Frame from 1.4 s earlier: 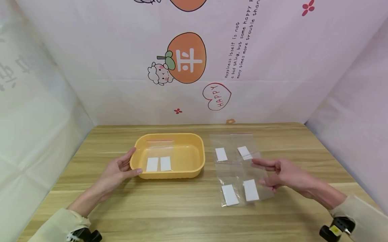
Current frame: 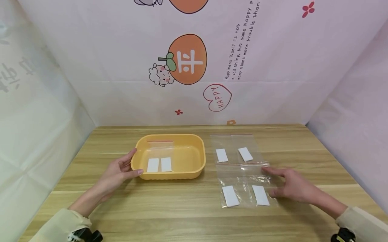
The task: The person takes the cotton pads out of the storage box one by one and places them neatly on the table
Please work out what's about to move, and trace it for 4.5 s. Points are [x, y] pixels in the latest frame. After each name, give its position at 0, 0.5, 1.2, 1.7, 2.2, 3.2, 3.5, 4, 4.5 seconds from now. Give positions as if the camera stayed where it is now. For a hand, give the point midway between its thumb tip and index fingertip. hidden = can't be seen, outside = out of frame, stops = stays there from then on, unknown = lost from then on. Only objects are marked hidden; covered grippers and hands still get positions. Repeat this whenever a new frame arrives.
clear zip bag with cotton pad: [156, 158] [156, 158] [156, 158] [156, 158] [156, 158] [153, 158] [154, 158] [159, 153] [172, 144]
right hand: [269, 182] [270, 183] [231, 158] [183, 151] [171, 154] [163, 155] [160, 155] [163, 151] [175, 141]

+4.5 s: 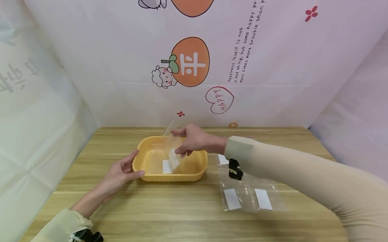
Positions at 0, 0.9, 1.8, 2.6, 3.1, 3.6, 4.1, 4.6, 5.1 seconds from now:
clear zip bag with cotton pad: [174, 146] [232, 147] [265, 148] [268, 152] stops
right hand: [177, 143] [240, 142] [273, 142] [278, 148] [278, 151] [279, 151] [268, 144] [213, 141] [178, 157]

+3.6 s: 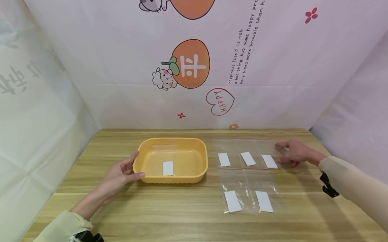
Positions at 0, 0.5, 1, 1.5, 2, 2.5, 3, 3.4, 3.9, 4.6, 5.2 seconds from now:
clear zip bag with cotton pad: [165, 161] [165, 161] [165, 161] [165, 161] [165, 161] [165, 160] [162, 161] [159, 162] [164, 157] [181, 146] [220, 147]
right hand: [280, 153] [268, 146] [213, 142] [178, 158] [178, 157] [177, 161] [173, 160] [163, 160] [168, 155] [185, 142] [227, 143]

